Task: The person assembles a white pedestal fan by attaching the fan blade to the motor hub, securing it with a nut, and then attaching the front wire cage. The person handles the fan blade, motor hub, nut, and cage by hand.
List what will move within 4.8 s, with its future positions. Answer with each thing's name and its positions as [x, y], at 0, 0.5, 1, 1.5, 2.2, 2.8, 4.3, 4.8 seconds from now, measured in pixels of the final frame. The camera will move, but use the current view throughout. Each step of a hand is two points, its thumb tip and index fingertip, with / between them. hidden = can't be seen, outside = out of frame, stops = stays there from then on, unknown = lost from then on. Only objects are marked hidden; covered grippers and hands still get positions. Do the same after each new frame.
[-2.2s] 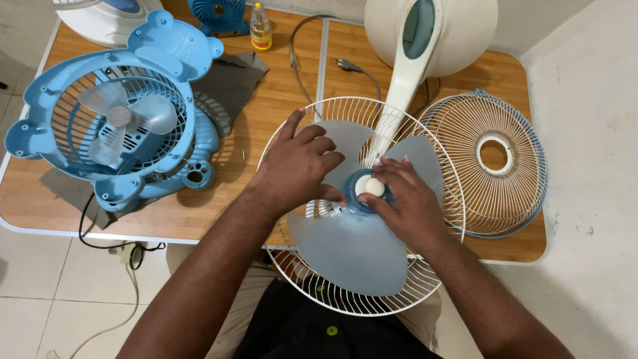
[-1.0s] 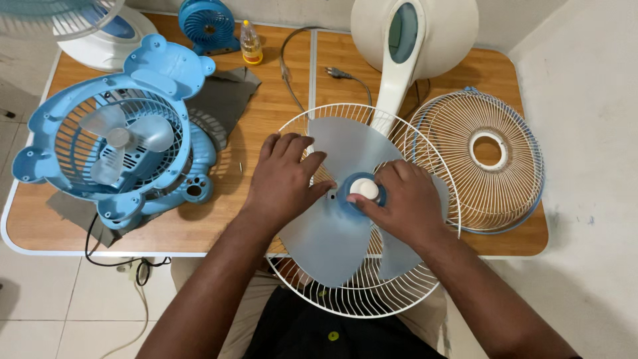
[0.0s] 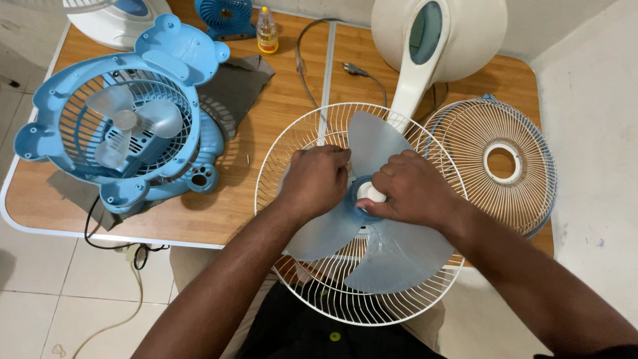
left hand: [343, 169]/[349, 155] [348, 173]/[351, 154] [356, 247]/[336, 179] [342, 234]/[330, 178] [336, 227]/[328, 177] [345, 217]/[331, 185] [347, 218]/[328, 164] [343, 217]/[330, 165]
right hand: [362, 208]/[386, 193] [360, 208]/[383, 189] [357, 188]/[390, 194] [352, 192]/[382, 192] [359, 200]/[383, 191] [354, 189]/[381, 191] [356, 188]/[380, 187] [358, 193]/[383, 189]

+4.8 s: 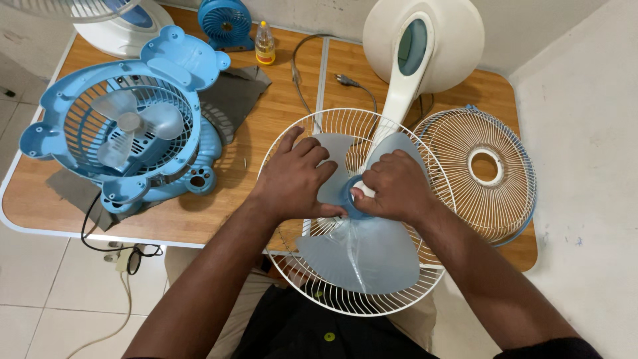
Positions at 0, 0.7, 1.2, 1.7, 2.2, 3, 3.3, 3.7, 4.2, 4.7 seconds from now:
translucent grey-blue three-blade propeller: [360, 197] [358, 196] [357, 201] [369, 201] [368, 197] [365, 207] [361, 206] [366, 209] [371, 182] [371, 182]
white round blade nut: [365, 189] [364, 188] [366, 195] [377, 196] stops
white front wire cage: [476, 175] [476, 175] [476, 175] [476, 175] [476, 175] [478, 183] [486, 184] [493, 171] [399, 205] [375, 207]
left hand: [341, 217]/[329, 168] [342, 218]/[332, 166] [337, 213]/[332, 162] [338, 196]/[309, 145] [398, 197]/[384, 147] [396, 200]/[386, 156] [394, 201]/[383, 157] [362, 170]/[353, 146] [267, 176]/[262, 156] [273, 193]/[272, 170]
right hand: [355, 194]/[378, 191] [353, 190]/[374, 187] [354, 199]/[379, 195] [372, 205]/[391, 197] [454, 171]/[467, 165] [436, 207]/[474, 161] [459, 195]/[496, 155] [478, 208]/[513, 135] [390, 301]/[398, 169] [363, 295]/[366, 176]

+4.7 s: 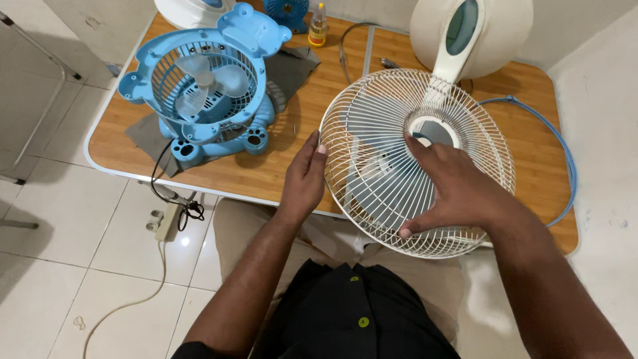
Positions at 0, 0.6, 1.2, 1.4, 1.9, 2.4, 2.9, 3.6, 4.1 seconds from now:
white front wire cage: [419, 160] [418, 152] [416, 159] [410, 163] [411, 136] [414, 126] [414, 126] [417, 126] [413, 132]
white fan body with rear cage: [434, 100] [434, 100] [433, 97] [431, 99] [448, 90] [456, 86] stops
left hand: [322, 148]/[319, 132] [316, 144]/[316, 129] [344, 153]/[316, 131] [341, 151]/[330, 136] [336, 117]/[331, 104] [337, 102]/[330, 89] [333, 104]/[317, 89] [333, 106]/[323, 90] [330, 108]/[316, 92]
right hand: [403, 239]/[410, 134] [401, 238]/[407, 130] [468, 151]/[506, 120] [493, 150]/[478, 154] [491, 142]/[464, 147] [494, 131]/[463, 138] [494, 132]/[467, 135] [499, 157]/[484, 155] [471, 202]/[473, 199]

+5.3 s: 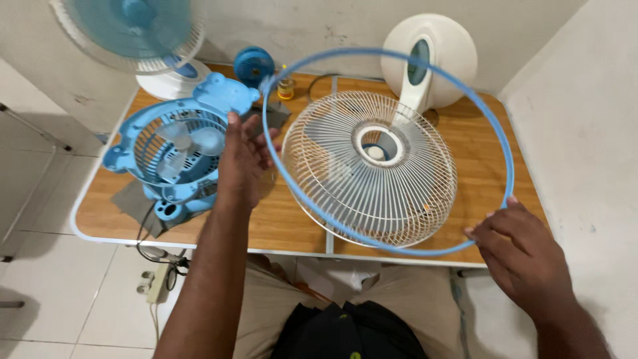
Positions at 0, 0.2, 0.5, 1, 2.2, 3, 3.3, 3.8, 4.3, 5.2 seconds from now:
white front wire cage: [371, 166] [371, 166] [371, 166] [371, 166] [371, 166] [370, 165] [370, 162] [371, 154] [369, 153] [371, 165]
thin blue plastic rim ring: [389, 152] [375, 175] [396, 168] [391, 165] [371, 174] [367, 169] [367, 166] [368, 157] [366, 156] [368, 168]
left hand: [230, 118]/[261, 118] [229, 120]/[264, 122] [266, 142]/[278, 139] [297, 173]/[293, 165] [283, 170]/[283, 171] [275, 172]/[282, 171] [274, 171]/[281, 171] [275, 168]/[283, 168] [274, 166]/[281, 167] [285, 138]/[288, 145]
right hand: [478, 240]/[474, 231] [476, 250]/[470, 240] [512, 218]/[509, 199] [486, 197]/[493, 172] [458, 207]/[456, 191] [453, 208]/[452, 192] [453, 206]/[453, 191] [443, 222]/[434, 215] [445, 218]/[436, 211] [470, 214]/[449, 216]

